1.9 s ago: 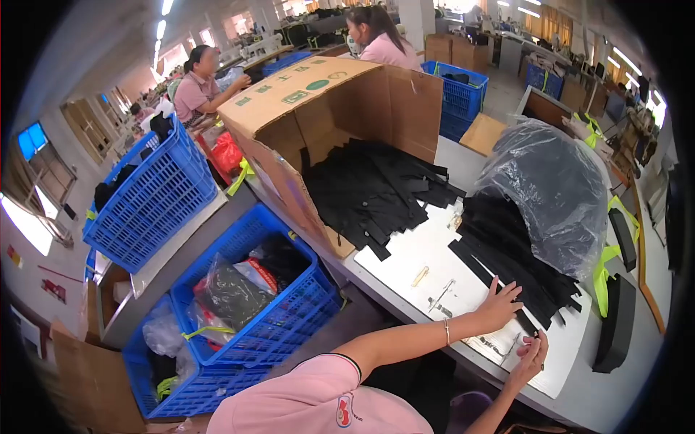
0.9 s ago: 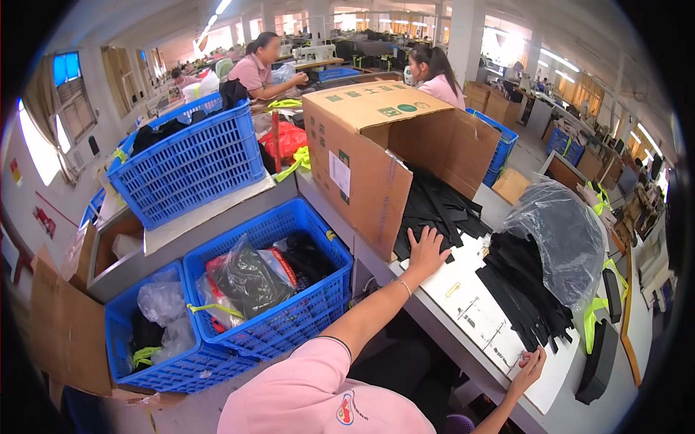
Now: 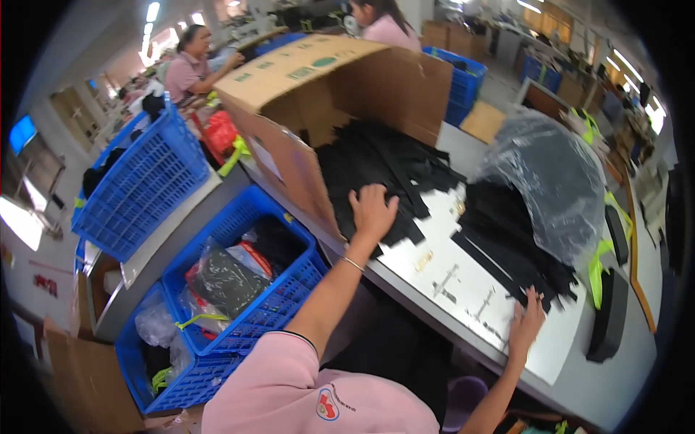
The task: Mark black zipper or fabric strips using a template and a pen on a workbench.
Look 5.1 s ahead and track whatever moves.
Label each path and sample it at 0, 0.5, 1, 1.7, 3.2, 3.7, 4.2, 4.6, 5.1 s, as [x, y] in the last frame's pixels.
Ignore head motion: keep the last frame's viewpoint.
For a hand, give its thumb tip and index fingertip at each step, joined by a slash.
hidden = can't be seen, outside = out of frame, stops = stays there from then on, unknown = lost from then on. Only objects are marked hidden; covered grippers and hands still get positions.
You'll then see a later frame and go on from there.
silver marking pen: hidden hidden [519, 310] [487, 342] [478, 291] [468, 291] [461, 293] [499, 311] [500, 315]
black zipper strip: hidden [383, 205] [389, 218] [478, 294] [479, 286] [476, 285] [479, 288] [485, 290] [489, 295]
left hand: [395, 199]/[384, 190] [396, 195]/[403, 190] [410, 228]/[414, 214] [463, 303]/[458, 302] [434, 310]/[439, 278] unknown
right hand: [519, 306]/[529, 291] [519, 307]/[529, 291] [516, 307]/[526, 292] [483, 332]/[497, 320] [462, 280]/[458, 277] [453, 279]/[452, 278] [447, 284]/[444, 290] [493, 301]/[485, 305] [489, 304]/[484, 308]

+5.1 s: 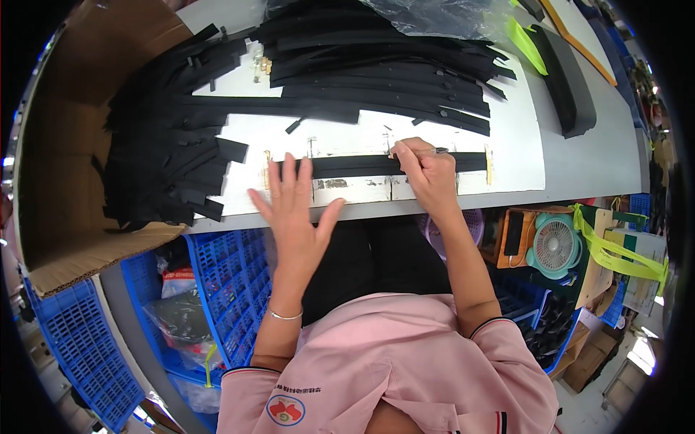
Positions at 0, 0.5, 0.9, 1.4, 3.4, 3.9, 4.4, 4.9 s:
silver marking pen: [424, 152] [421, 158] [415, 157] [487, 155] [461, 150] [474, 200] [477, 202] [482, 199]
black zipper strip: [380, 165] [380, 165] [380, 165] [381, 164] [380, 124] stops
black zipper strip: [264, 106] [264, 106] [264, 106] [264, 106] [364, 127] [369, 156] [388, 156] [387, 167]
left hand: [336, 199]/[306, 162] [373, 190]/[370, 168] [372, 190]/[371, 168] [369, 187]/[368, 168] [283, 106]/[285, 93] [398, 177]/[396, 151] [395, 191]/[391, 155] [405, 185]/[401, 156]
right hand: [398, 149]/[397, 155] [394, 157]/[394, 164] [389, 161]/[392, 168] [468, 146]/[458, 152] [431, 144]/[453, 124] [457, 170]/[465, 157] [463, 185]/[475, 165] [470, 183]/[476, 167]

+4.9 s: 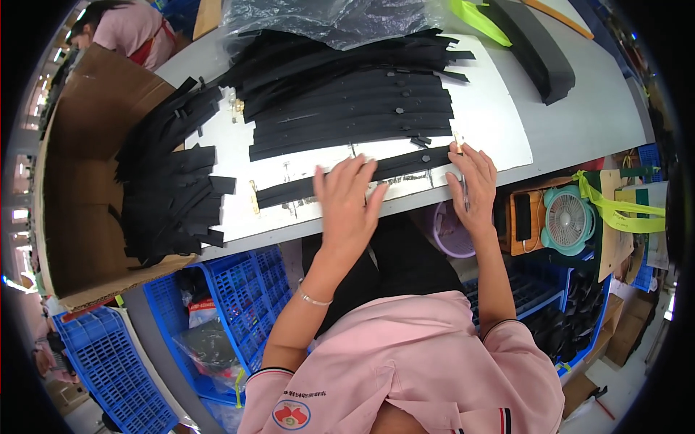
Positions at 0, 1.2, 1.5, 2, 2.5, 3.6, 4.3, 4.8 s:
silver marking pen: [464, 187] [479, 222] [463, 175] [446, 195] [453, 191] [327, 169] [324, 178] [396, 153]
black zipper strip: [354, 176] [414, 264] [383, 225] [352, 184] [342, 180] [331, 181] [341, 177] [343, 176]
left hand: [381, 189]/[371, 163] [423, 248]/[424, 241] [401, 215]/[404, 201] [342, 195]/[339, 167] [318, 224]/[294, 195] unknown
right hand: [449, 174]/[451, 157] [449, 197]/[451, 193] [442, 166]/[453, 149] [432, 180]/[445, 152] [441, 177]/[451, 154] [301, 176]/[301, 176] [300, 187]/[303, 189] [367, 156]/[369, 163]

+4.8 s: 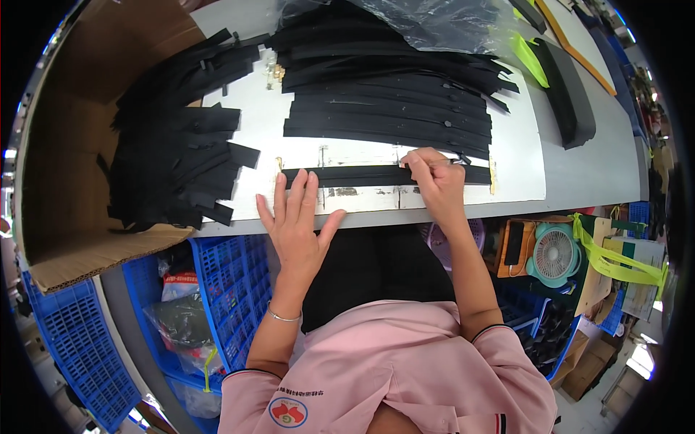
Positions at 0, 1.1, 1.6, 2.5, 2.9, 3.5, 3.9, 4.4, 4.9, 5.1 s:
silver marking pen: [437, 163] [426, 164] [423, 171] [486, 165] [481, 164] [475, 169] [488, 173] [494, 170] [493, 164] [490, 165]
black zipper strip: [387, 175] [386, 175] [386, 174] [383, 174] [380, 175] [379, 175] [377, 170] [384, 84] [391, 104] [391, 104]
left hand: [340, 213]/[312, 178] [388, 184]/[389, 176] [388, 183]/[388, 176] [428, 179]/[428, 172] [445, 180]/[446, 172] unknown
right hand: [409, 159]/[406, 166] [403, 159]/[401, 161] [399, 170]/[402, 178] [470, 156]/[460, 163] [462, 159]/[457, 164] [460, 165]/[454, 173] [468, 169]/[461, 177] [478, 160]/[467, 167] [479, 155]/[468, 159] [475, 155]/[465, 158]

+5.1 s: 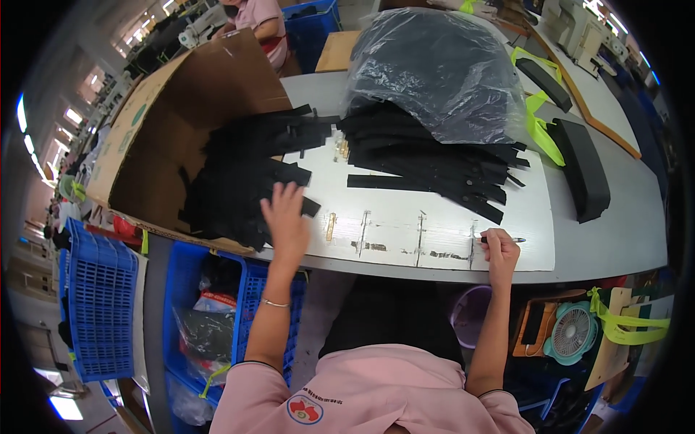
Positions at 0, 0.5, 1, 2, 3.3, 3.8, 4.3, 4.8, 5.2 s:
silver marking pen: [503, 240] [506, 241] [459, 286] [483, 265] [391, 230] [412, 252] [416, 241] [414, 239] [417, 248]
black zipper strip: [258, 190] [292, 204] [391, 239] [402, 238] [415, 238] [409, 238] [420, 238] stops
left hand: [299, 220]/[303, 190] [350, 217]/[352, 207] [440, 269]/[447, 239] [370, 261]/[353, 230] [375, 261]/[357, 231] [367, 260]/[352, 230] [351, 249]/[338, 225] [394, 234]/[394, 230] [396, 239]/[395, 238]
right hand: [490, 231]/[482, 235] [491, 231]/[485, 226] [448, 268]/[458, 250] [469, 252]/[467, 239] [371, 230]/[373, 236] [401, 239]/[398, 229] [407, 240]/[406, 234] [405, 237]/[411, 223] [411, 241]/[414, 227]

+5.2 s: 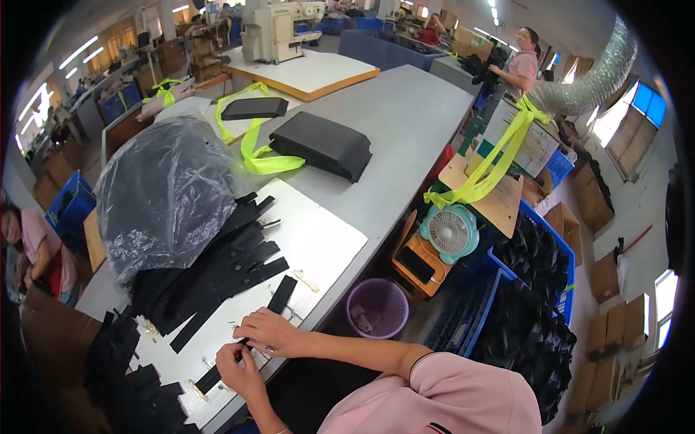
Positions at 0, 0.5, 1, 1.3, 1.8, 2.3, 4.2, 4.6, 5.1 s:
silver marking pen: [258, 343] [258, 330] [253, 327] [270, 308] [262, 312] [258, 318] [299, 280] [298, 281] [312, 264]
left hand: [243, 349]/[241, 350] [244, 347]/[242, 347] [244, 351]/[241, 350] [250, 341]/[247, 341] [250, 344]/[247, 342] [251, 344]/[247, 341] [284, 312]/[280, 307] [284, 311]/[280, 306] [284, 332]/[263, 317]
right hand: [250, 342]/[238, 334] [251, 332]/[250, 325] [241, 334]/[235, 327] [251, 315]/[251, 313] [248, 325]/[251, 326] [245, 327]/[250, 327] [283, 290]/[287, 294] [287, 297]/[294, 300] [298, 274]/[297, 280]

